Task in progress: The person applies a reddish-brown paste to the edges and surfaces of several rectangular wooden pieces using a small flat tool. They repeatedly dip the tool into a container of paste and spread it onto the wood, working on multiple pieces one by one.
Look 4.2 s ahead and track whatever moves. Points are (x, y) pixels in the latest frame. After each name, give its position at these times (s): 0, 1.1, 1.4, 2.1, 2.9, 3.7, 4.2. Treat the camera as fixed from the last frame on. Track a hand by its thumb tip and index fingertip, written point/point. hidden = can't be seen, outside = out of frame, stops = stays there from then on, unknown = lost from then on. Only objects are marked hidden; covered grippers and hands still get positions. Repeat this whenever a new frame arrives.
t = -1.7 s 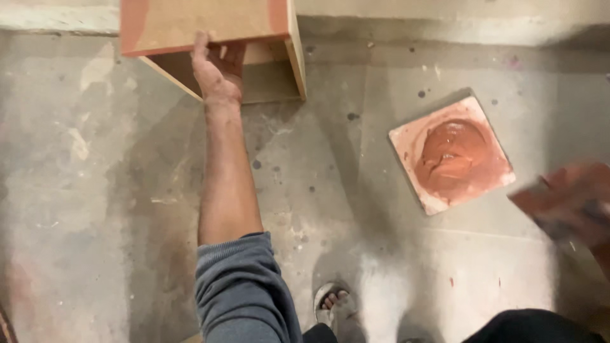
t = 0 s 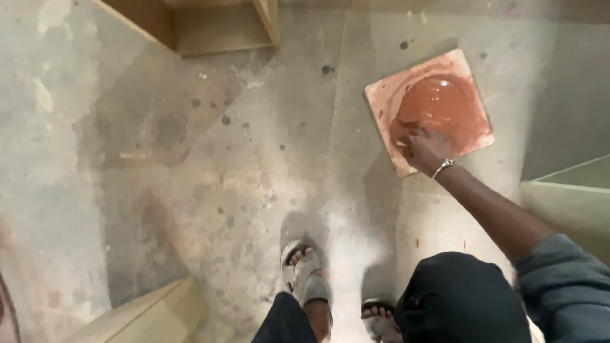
wooden drawer box with reddish edges: (143, 319) (330, 161) (333, 174) (350, 170) stops
small flat putty scraper: (410, 136) (416, 125) (421, 136) (343, 108) (367, 101) (350, 82) (388, 91)
right hand: (408, 141)/(402, 134) (413, 143)/(408, 129) (423, 138)/(423, 134) (373, 125)/(338, 102) (396, 104)/(368, 94) (373, 90)/(347, 80) (400, 107)/(375, 79)

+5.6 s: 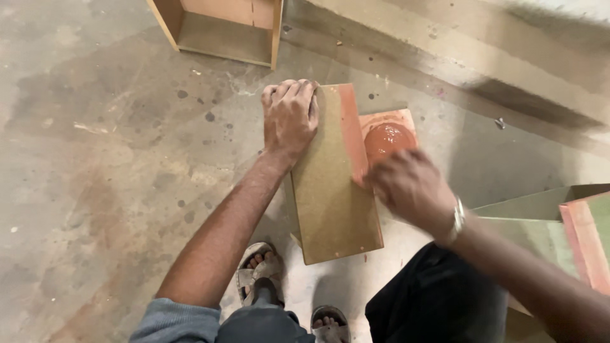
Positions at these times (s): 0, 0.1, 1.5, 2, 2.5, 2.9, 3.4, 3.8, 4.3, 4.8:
wooden drawer box with reddish edges: (332, 174) (332, 174) (335, 174) (334, 174) (334, 174) (334, 173) (332, 173) (325, 172) (303, 157) (287, 143)
small flat putty scraper: (367, 181) (377, 204) (387, 194) (372, 164) (389, 230) (393, 211) (392, 263) (448, 165) (375, 164) (370, 169)
left hand: (315, 98)/(313, 86) (316, 98)/(314, 86) (316, 100)/(316, 87) (316, 99)/(315, 88) (317, 101)/(317, 88) (318, 102)/(318, 93) (312, 103)/(310, 87) (302, 149)/(312, 145) (287, 168)/(294, 160) (280, 161)/(287, 154)
right hand: (373, 184)/(359, 176) (386, 207)/(371, 197) (397, 207)/(379, 187) (386, 178)/(370, 159) (404, 252)/(384, 230) (403, 234)/(390, 204) (395, 275)/(380, 254) (456, 173)/(446, 163) (383, 169)/(376, 157) (366, 177)/(365, 171)

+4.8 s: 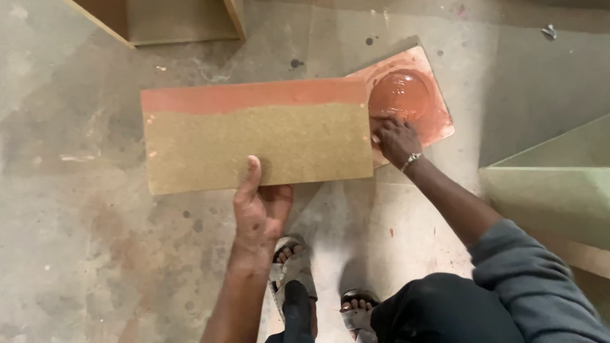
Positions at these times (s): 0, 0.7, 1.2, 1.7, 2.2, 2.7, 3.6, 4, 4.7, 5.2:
wooden drawer box with reddish edges: (257, 135) (264, 128) (262, 127) (263, 126) (264, 125) (263, 125) (261, 125) (276, 132) (284, 170) (283, 171)
small flat putty scraper: (381, 129) (373, 118) (373, 97) (378, 110) (362, 90) (383, 121) (387, 191) (468, 112) (350, 77) (343, 46)
left hand: (252, 160)/(263, 147) (316, 157)/(329, 141) (317, 153)/(333, 141) (318, 151)/(335, 141) (319, 151)/(334, 139) (318, 150)/(335, 139) (304, 151)/(308, 134) (281, 152)/(286, 131) (265, 142)/(285, 159) (269, 143)/(278, 133)
right hand: (378, 139)/(376, 131) (404, 134)/(371, 107) (393, 114)/(368, 89) (394, 133)/(367, 108) (380, 105)/(358, 86) (392, 143)/(364, 120) (409, 195)/(378, 179) (490, 123)/(468, 103) (361, 85)/(332, 68) (374, 68)/(339, 43)

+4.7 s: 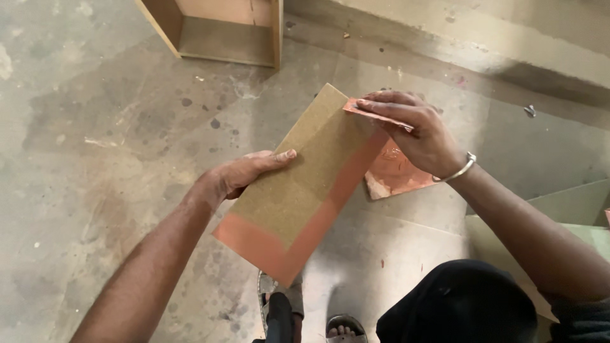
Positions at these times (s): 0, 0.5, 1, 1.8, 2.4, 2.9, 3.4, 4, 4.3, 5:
wooden drawer box with reddish edges: (303, 183) (303, 183) (305, 182) (304, 184) (303, 182) (302, 181) (299, 183) (256, 165) (242, 149) (226, 133)
small flat putty scraper: (376, 114) (373, 91) (390, 127) (366, 133) (373, 113) (359, 128) (420, 154) (399, 170) (391, 170) (406, 166)
left hand: (294, 154)/(303, 174) (299, 155)/(302, 151) (298, 153)/(302, 152) (297, 155)/(298, 155) (298, 155)/(297, 152) (297, 156)/(298, 155) (291, 139)/(300, 155) (227, 162)/(241, 155) (238, 185)/(236, 163) (242, 167)/(247, 137)
right hand: (383, 122)/(365, 104) (394, 111)/(370, 88) (408, 137)/(384, 129) (387, 131)/(361, 130) (397, 126)/(367, 102) (376, 127)/(357, 125) (424, 159)/(426, 156) (408, 176)/(400, 167) (388, 184)/(387, 173) (403, 167)/(400, 163)

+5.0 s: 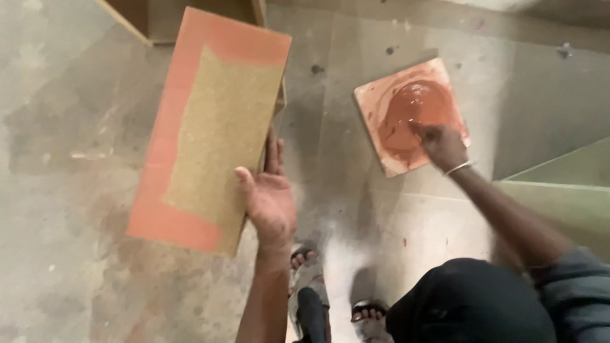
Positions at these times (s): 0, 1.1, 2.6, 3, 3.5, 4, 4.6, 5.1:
wooden drawer box with reddish edges: (212, 133) (219, 137) (222, 137) (222, 137) (223, 137) (220, 136) (220, 132) (224, 131)
small flat putty scraper: (422, 133) (298, 88) (289, 111) (274, 138) (272, 185) (269, 167) (276, 199) (285, 140)
left hand: (236, 172)/(238, 133) (236, 80)/(233, 36) (235, 85)/(242, 47) (233, 81)/(239, 46) (225, 85)/(238, 47) (223, 79)/(236, 49) (223, 86)/(231, 46) (223, 109)/(232, 64)
right hand: (419, 135)/(415, 130) (293, 105)/(287, 99) (296, 125)/(291, 101) (278, 143)/(271, 123) (278, 192)/(268, 163) (270, 173)/(262, 160) (281, 212)/(273, 185) (287, 159)/(282, 133)

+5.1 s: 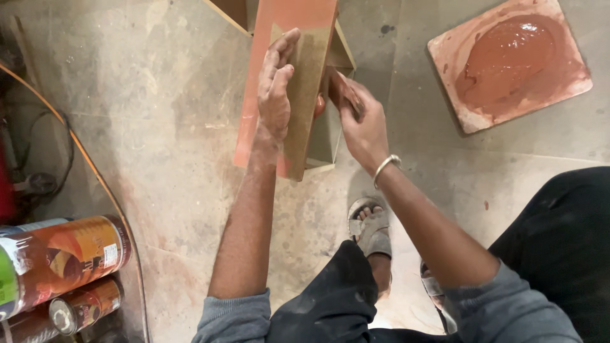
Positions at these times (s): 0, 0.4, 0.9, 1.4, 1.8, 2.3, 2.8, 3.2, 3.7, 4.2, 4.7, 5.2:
wooden drawer box with reddish edges: (289, 86) (289, 92) (289, 89) (282, 89) (281, 90) (243, 66) (237, 55) stops
small flat putty scraper: (343, 92) (314, 179) (373, 131) (535, 57) (501, 100) (539, 90) (563, 63) (500, 81) (510, 86) (541, 90) (381, 24) hidden
left hand: (289, 69)/(294, 31) (286, 70)/(296, 36) (296, 69)/(299, 32) (379, 113)/(374, 84) (310, 112)/(310, 84) (245, 85)/(248, 70) (218, 80)/(249, 67) (431, 74)/(427, 92) (439, 128)/(429, 124) (424, 100)/(421, 100) (183, 222)/(216, 241) outside
right hand: (345, 110)/(340, 86) (320, 196)/(309, 167) (390, 136)/(390, 139) (541, 65)/(534, 51) (503, 114)/(494, 104) (542, 92)/(532, 80) (557, 63)/(564, 64) (501, 67)/(498, 75) (494, 103)/(485, 88) (557, 67)/(556, 63) (292, 114)/(283, 137) outside/(14, 269)

